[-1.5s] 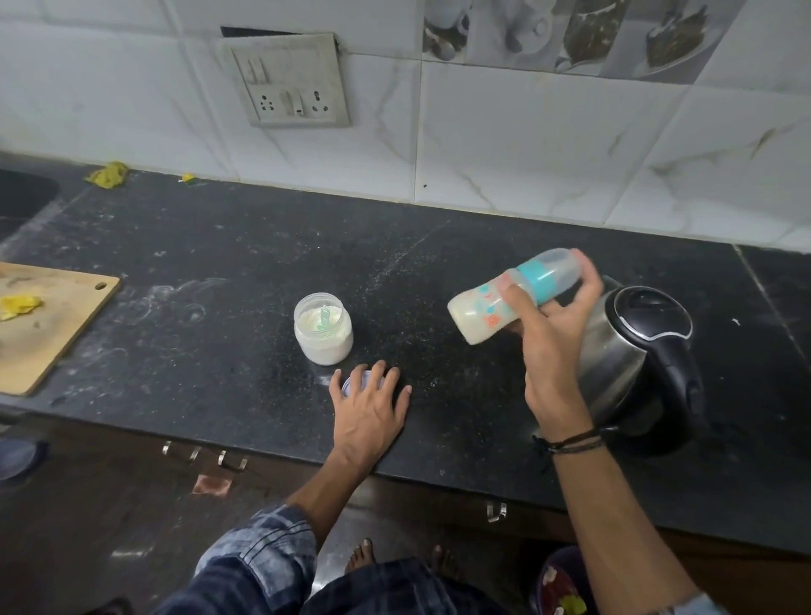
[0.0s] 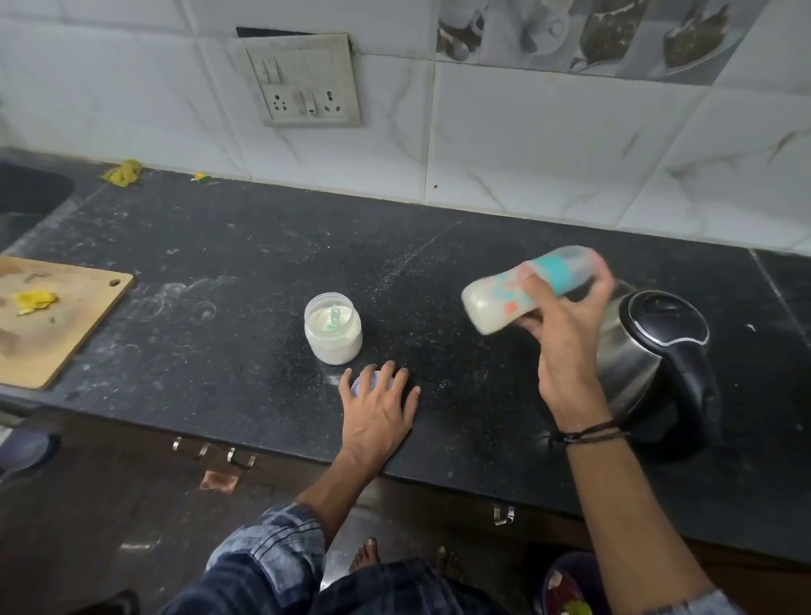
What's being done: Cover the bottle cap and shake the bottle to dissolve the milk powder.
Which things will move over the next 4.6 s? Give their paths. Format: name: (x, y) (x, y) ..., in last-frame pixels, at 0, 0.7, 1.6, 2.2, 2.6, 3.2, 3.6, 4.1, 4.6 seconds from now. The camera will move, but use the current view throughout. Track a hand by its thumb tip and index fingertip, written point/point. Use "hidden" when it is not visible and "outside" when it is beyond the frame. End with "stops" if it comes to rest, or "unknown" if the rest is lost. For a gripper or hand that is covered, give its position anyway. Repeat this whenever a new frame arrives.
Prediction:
baby bottle with teal collar and clear cap: (530, 288) (544, 284) (572, 277) (554, 276) (542, 283) (558, 280) (517, 295) (525, 293) (527, 293)
right hand: (528, 269)/(584, 253) (536, 267)/(585, 257) (561, 262)/(610, 261) (543, 259)/(597, 251) (536, 267)/(590, 256) (544, 263)/(599, 257) (515, 277)/(566, 260) (528, 272)/(580, 257) (531, 274)/(583, 259)

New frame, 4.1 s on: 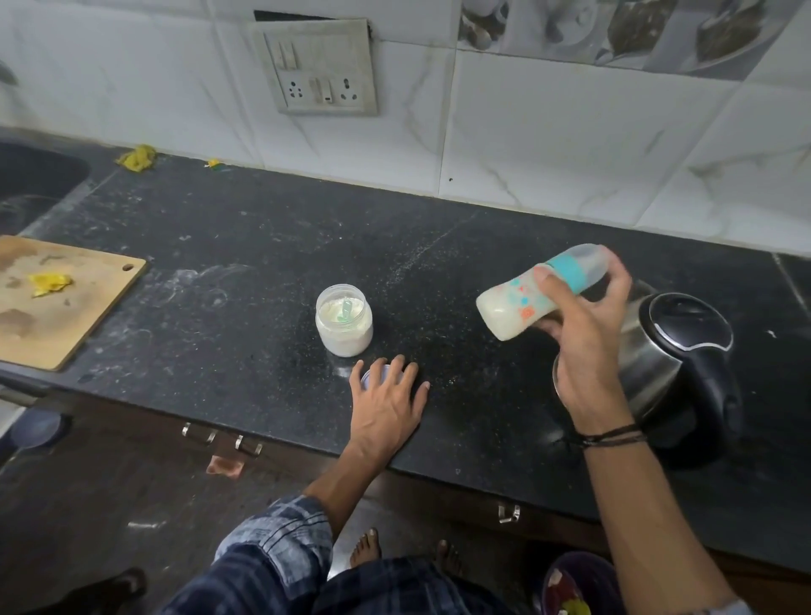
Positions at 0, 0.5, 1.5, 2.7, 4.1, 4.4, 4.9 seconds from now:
baby bottle with teal collar and clear cap: (542, 290) (544, 291) (588, 281) (537, 294) (557, 286) (565, 284) (539, 292)
right hand: (547, 269)/(601, 256) (550, 272)/(605, 258) (575, 263)/(630, 268) (543, 273)/(595, 259) (554, 267)/(609, 256) (561, 265)/(618, 260) (540, 272)/(595, 252)

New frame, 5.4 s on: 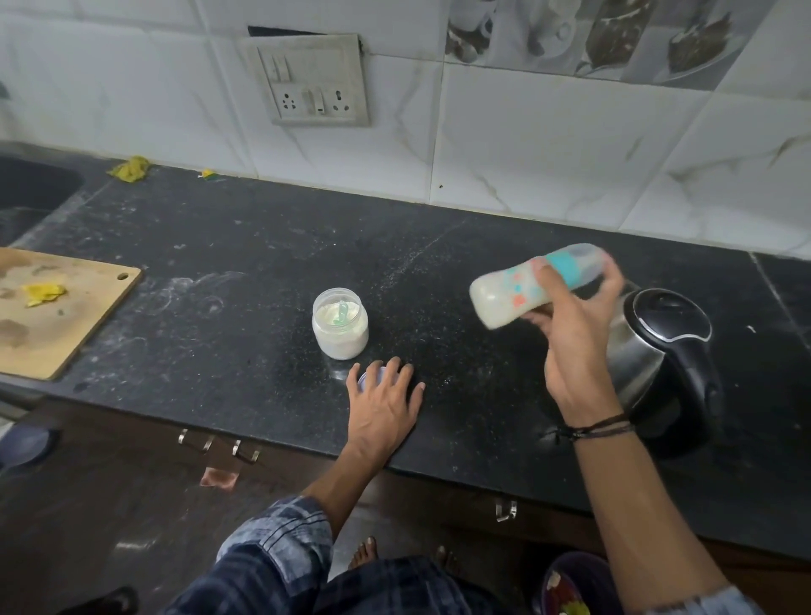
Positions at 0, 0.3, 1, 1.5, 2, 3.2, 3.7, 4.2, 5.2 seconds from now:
baby bottle with teal collar and clear cap: (537, 284) (538, 287) (558, 289) (564, 286) (557, 286) (566, 286) (572, 270) (544, 290) (558, 288)
right hand: (544, 263)/(596, 253) (546, 263)/(596, 257) (550, 273)/(601, 273) (557, 269)/(601, 273) (556, 268)/(603, 269) (564, 269)/(610, 272) (574, 253)/(615, 258) (553, 269)/(588, 266) (556, 268)/(600, 271)

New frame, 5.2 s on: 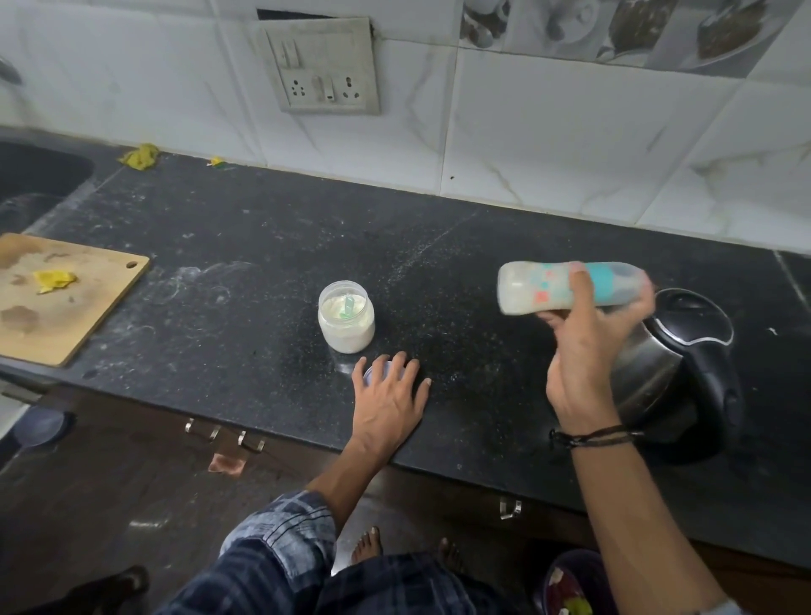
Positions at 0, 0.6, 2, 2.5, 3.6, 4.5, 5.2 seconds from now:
baby bottle with teal collar and clear cap: (572, 287) (543, 293) (560, 284) (583, 278) (577, 279) (587, 277) (552, 287)
right hand: (571, 266)/(616, 269) (554, 267)/(605, 261) (566, 262)/(613, 259) (580, 255)/(625, 258) (572, 262)/(620, 258) (582, 255)/(629, 252) (558, 263)/(600, 252)

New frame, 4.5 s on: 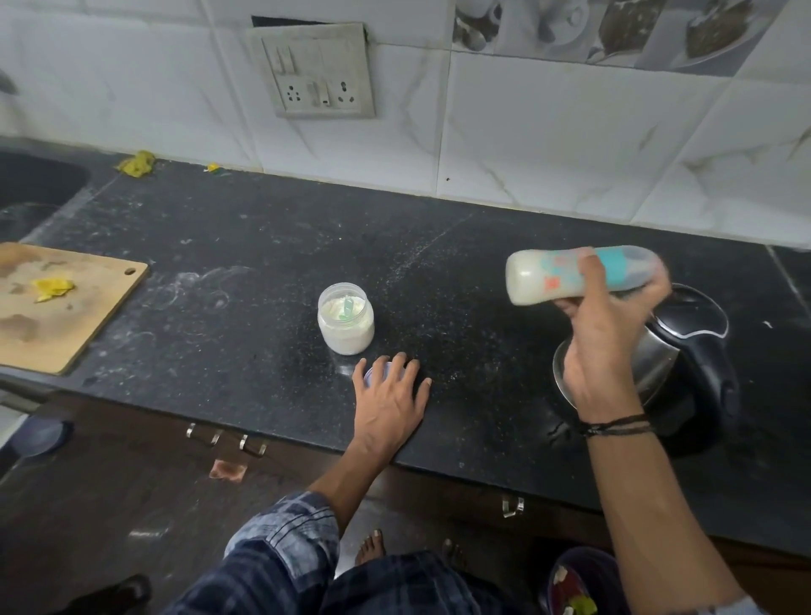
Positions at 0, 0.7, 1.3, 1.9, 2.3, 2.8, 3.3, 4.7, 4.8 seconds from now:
baby bottle with teal collar and clear cap: (583, 274) (549, 285) (548, 280) (568, 276) (567, 282) (564, 283) (533, 305) (542, 293) (571, 280)
right hand: (578, 252)/(624, 248) (555, 260)/(596, 249) (553, 254)/(597, 244) (572, 253)/(621, 247) (567, 256)/(606, 258) (567, 261)/(606, 256) (536, 281)/(575, 263) (545, 268)/(587, 252) (570, 259)/(614, 253)

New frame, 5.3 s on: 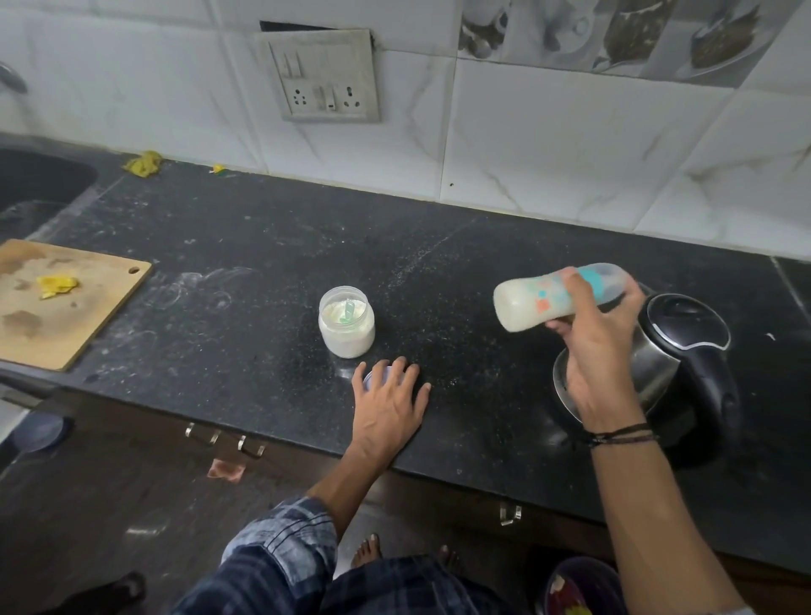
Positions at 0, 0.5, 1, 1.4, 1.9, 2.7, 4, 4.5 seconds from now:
baby bottle with teal collar and clear cap: (560, 295) (537, 304) (543, 301) (545, 299) (532, 301) (540, 291) (551, 287) (515, 307)
right hand: (566, 271)/(603, 267) (546, 272)/(578, 266) (549, 271)/(586, 267) (552, 271)/(590, 264) (543, 271)/(578, 264) (545, 262)/(577, 261) (556, 263)/(595, 256) (514, 277)/(553, 257)

